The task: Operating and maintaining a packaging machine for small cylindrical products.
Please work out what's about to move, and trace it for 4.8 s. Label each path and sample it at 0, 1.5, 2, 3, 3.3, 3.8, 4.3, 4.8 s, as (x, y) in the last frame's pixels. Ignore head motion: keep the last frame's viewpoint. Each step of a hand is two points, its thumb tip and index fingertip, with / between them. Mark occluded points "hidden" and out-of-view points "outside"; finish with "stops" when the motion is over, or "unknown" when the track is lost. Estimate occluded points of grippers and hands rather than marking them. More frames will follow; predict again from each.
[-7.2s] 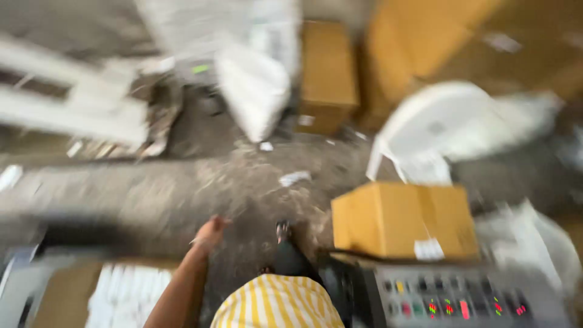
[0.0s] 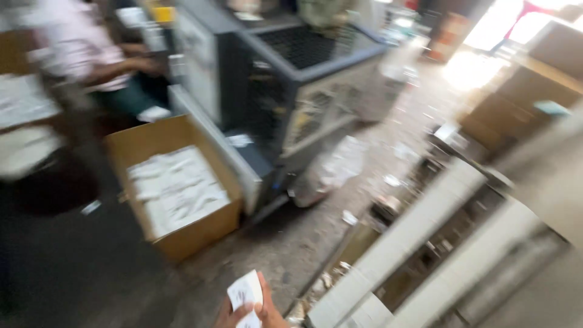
stack of printed paper cup blanks: (246, 296) outside outside outside outside outside outside outside
right hand: (260, 308)/(260, 276) outside outside outside outside outside outside outside

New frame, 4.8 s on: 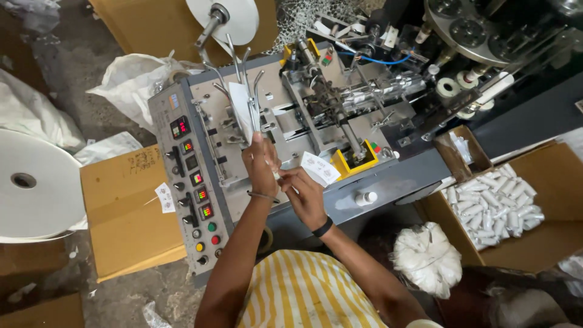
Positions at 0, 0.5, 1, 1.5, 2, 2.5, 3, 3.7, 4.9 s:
small stack of printed paper cup blanks: (274, 169) (227, 183) (268, 198) (267, 191) (278, 199) (287, 194) (265, 186) (262, 183) (271, 197)
left hand: (252, 138)/(266, 161) (189, 167)/(215, 172) (254, 172)/(271, 192) (253, 178)/(256, 182) (265, 212)/(267, 193) (284, 184)/(281, 174) (238, 164)/(258, 174) (231, 160)/(251, 168) (265, 209)/(255, 188)
right hand: (283, 188)/(283, 185) (278, 203)/(270, 189) (262, 225)/(263, 205) (275, 205)/(273, 186) (322, 178)/(325, 165) (320, 183)/(325, 164) (274, 215)/(272, 184) (272, 198)/(272, 183) (287, 204)/(281, 182)

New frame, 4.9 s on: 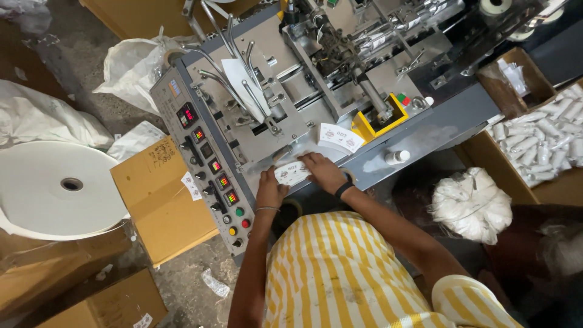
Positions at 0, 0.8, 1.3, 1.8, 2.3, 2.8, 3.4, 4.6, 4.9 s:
single printed paper cup blank: hidden hidden hidden (288, 74) (290, 77) (292, 79) (296, 162) hidden hidden
left hand: (287, 186)/(273, 166) (288, 189)/(278, 174) (280, 184)/(267, 174) (279, 183)/(267, 174) (278, 183)/(267, 175) (274, 176)/(264, 172) (284, 164)/(285, 165) (289, 180)/(294, 181) (292, 181)/(296, 183)
right hand: (309, 179)/(299, 157) (308, 179)/(298, 159) (269, 103)/(261, 91) (259, 98)/(253, 89) (259, 95)/(255, 89) (318, 87)/(316, 88) (316, 173)/(323, 150) (347, 152)/(350, 134) (347, 154)/(350, 137)

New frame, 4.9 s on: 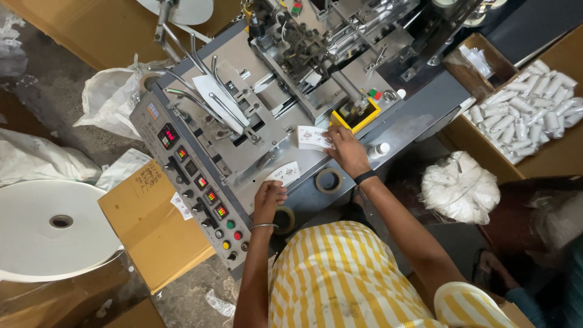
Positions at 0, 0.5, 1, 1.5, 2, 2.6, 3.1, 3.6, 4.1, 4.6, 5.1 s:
small stack of printed paper cup blanks: (283, 174) (283, 173) (270, 172) (260, 184) (253, 188) (246, 192) (258, 193) (283, 173) (285, 174) (275, 179) (256, 178)
left hand: (276, 184)/(281, 185) (279, 184)/(282, 185) (246, 159)/(263, 158) (213, 173)/(261, 179) (215, 180)/(244, 183) (219, 179)/(239, 186) (231, 179)/(257, 188) (276, 192)/(272, 181) (274, 164)/(272, 153) (257, 160)/(274, 174) (214, 176)/(240, 172)
right hand: (325, 151)/(326, 134) (324, 149)/(324, 135) (284, 196)/(269, 173) (270, 202)/(273, 169) (269, 212)/(262, 185) (285, 191)/(270, 166) (271, 210)/(271, 194) (312, 156)/(306, 140) (299, 168)/(295, 144) (275, 202)/(277, 170) (272, 196)/(264, 167)

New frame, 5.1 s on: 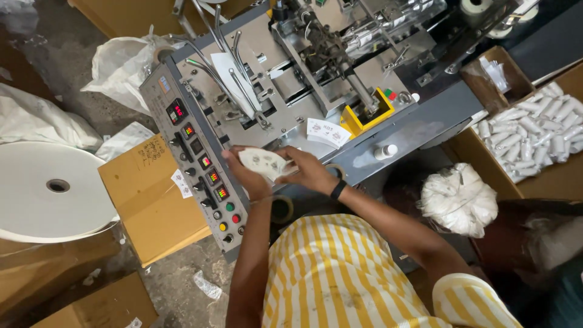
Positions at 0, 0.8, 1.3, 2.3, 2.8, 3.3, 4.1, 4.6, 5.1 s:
small stack of printed paper cup blanks: (264, 164) (286, 158) (287, 157) (255, 137) (290, 144) (286, 162) stops
left hand: (224, 156)/(250, 155) (279, 176)/(268, 160) (281, 158)/(273, 150) (212, 132)/(238, 131) (284, 162)/(276, 157) (279, 174)/(269, 159) (282, 176)/(258, 157) (267, 175)/(263, 166) (265, 173)/(262, 165)
right hand: (279, 184)/(274, 154) (331, 147)/(328, 132) (320, 149)/(318, 126) (269, 154)/(267, 127) (304, 147)/(301, 126) (302, 159)/(289, 142) (295, 164)/(286, 146) stops

